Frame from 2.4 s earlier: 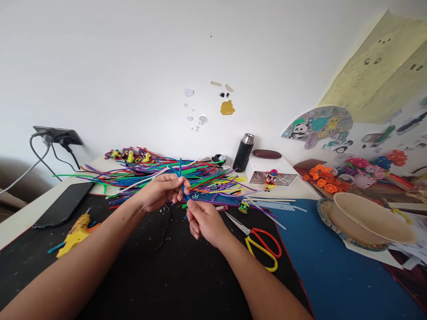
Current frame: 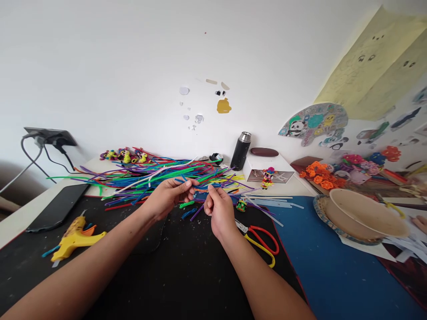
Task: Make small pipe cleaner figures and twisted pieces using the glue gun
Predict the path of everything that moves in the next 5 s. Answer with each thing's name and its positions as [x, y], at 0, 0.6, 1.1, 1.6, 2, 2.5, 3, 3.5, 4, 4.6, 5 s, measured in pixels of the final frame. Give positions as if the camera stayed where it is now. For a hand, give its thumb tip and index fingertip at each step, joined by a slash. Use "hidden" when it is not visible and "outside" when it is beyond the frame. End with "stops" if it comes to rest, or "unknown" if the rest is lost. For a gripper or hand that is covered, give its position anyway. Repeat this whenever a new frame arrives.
blue pipe cleaner: [198, 188] [195, 187] [197, 188] [195, 190] [193, 194] [200, 193] [200, 191] [199, 194] [199, 195] [196, 197] [196, 194]
left hand: [194, 183]/[197, 185] [191, 179]/[192, 186] [191, 184]/[196, 185] [193, 189]/[187, 199] [191, 203]/[181, 211] [199, 213]/[191, 223] [202, 203]/[192, 215] [200, 207]/[191, 217] [198, 208]/[185, 216] [197, 206]/[186, 214] [197, 187]/[190, 195]
right hand: [210, 182]/[212, 199] [205, 184]/[201, 193] [207, 183]/[205, 201] [201, 186]/[201, 202] [195, 190]/[203, 205] [195, 191]/[191, 201] [193, 191]/[195, 203] [193, 192]/[198, 202] [194, 191]/[195, 200] [195, 191]/[198, 199] [198, 188]/[201, 199]

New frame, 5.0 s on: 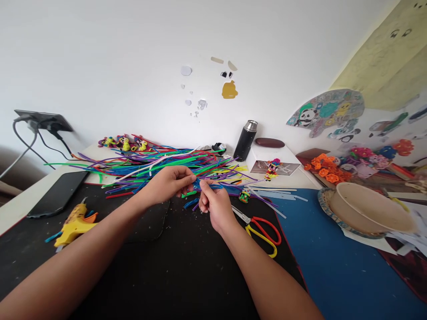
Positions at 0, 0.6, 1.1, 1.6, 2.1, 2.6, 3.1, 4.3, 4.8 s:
left hand: [201, 177]/[193, 185] [199, 182]/[190, 189] [202, 176]/[194, 186] [199, 178]/[193, 184] [200, 179]/[190, 182] [201, 178]/[191, 180] [197, 171]/[190, 179] [196, 169]/[196, 179] [197, 177]/[192, 180]
right hand: [201, 178]/[204, 189] [199, 181]/[201, 191] [201, 179]/[203, 188] [205, 176]/[203, 187] [210, 173]/[202, 185] [207, 175]/[201, 185] [210, 172]/[203, 181] [212, 172]/[201, 182] [213, 172]/[199, 178]

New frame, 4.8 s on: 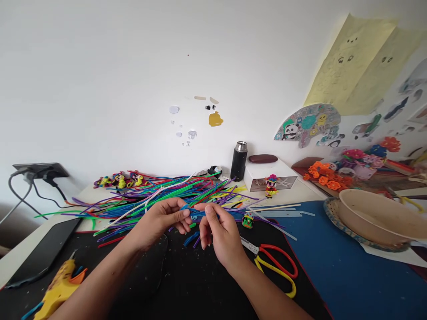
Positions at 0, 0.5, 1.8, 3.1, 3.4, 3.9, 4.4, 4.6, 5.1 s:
blue pipe cleaner: [196, 212] [191, 210] [188, 203] [182, 207] [179, 210] [176, 209] [175, 210] [178, 209] [175, 211]
left hand: [192, 212]/[188, 214] [185, 200]/[178, 205] [176, 191]/[172, 195] [173, 191]/[166, 197] [177, 193]/[166, 198] [167, 190]/[162, 195] [166, 190]/[160, 196] [167, 190]/[162, 193] [166, 199]/[169, 197]
right hand: [207, 204]/[195, 210] [204, 205]/[203, 225] [201, 209]/[201, 227] [192, 217]/[196, 237] [188, 223]/[192, 242] [187, 224]/[192, 243] [187, 223]/[192, 243] [191, 220]/[194, 239] [186, 224]/[192, 244]

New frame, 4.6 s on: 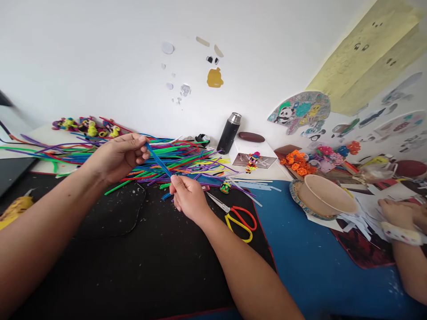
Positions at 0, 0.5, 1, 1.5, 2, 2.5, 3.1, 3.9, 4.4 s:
blue pipe cleaner: [160, 163] [157, 162] [162, 160] [183, 165] [181, 165] [180, 168] [178, 169] stops
left hand: [149, 140]/[143, 143] [148, 147]/[150, 148] [150, 141]/[146, 145] [175, 159]/[174, 160] [174, 158]/[171, 160] [179, 168]/[175, 171] [176, 168]/[173, 165] [174, 166]/[174, 165] [178, 168]/[172, 170]
right hand: [172, 174]/[173, 193] [167, 176]/[171, 196] [178, 167]/[175, 186] [180, 168]/[176, 177] [181, 167]/[178, 175] [184, 166]/[187, 179] [184, 165]/[187, 178] [183, 166]/[190, 182] [179, 168]/[186, 184]

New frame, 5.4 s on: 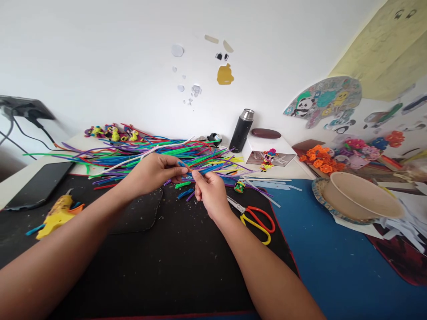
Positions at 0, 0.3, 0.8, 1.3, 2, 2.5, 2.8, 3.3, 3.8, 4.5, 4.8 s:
left hand: [190, 171]/[185, 176] [188, 174]/[184, 182] [179, 179]/[185, 182] [189, 184]/[187, 183] [181, 182]/[185, 181] [178, 173]/[176, 180] [170, 177]/[177, 179] [183, 179]/[188, 180] [188, 179]/[192, 185] [189, 173]/[178, 185] [194, 177]/[185, 189]
right hand: [191, 168]/[201, 185] [189, 171]/[201, 188] [190, 170]/[196, 192] [192, 169]/[194, 188] [190, 170]/[194, 192] [193, 167]/[190, 179] [192, 167]/[194, 181] [190, 171]/[199, 182] [191, 171]/[198, 181] [192, 169]/[195, 176] [191, 169]/[196, 180]

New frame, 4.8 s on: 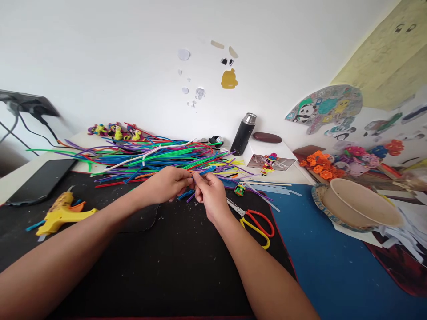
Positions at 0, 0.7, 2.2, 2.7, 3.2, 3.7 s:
left hand: [195, 179]/[187, 190] [198, 171]/[195, 171] [191, 185]/[191, 183] [196, 179]/[193, 181] [197, 168]/[185, 167] [199, 170]/[186, 170]
right hand: [194, 171]/[198, 181] [199, 167]/[200, 178] [183, 188]/[188, 197] [188, 185]/[186, 193] [187, 178]/[188, 178] [189, 179]/[188, 186]

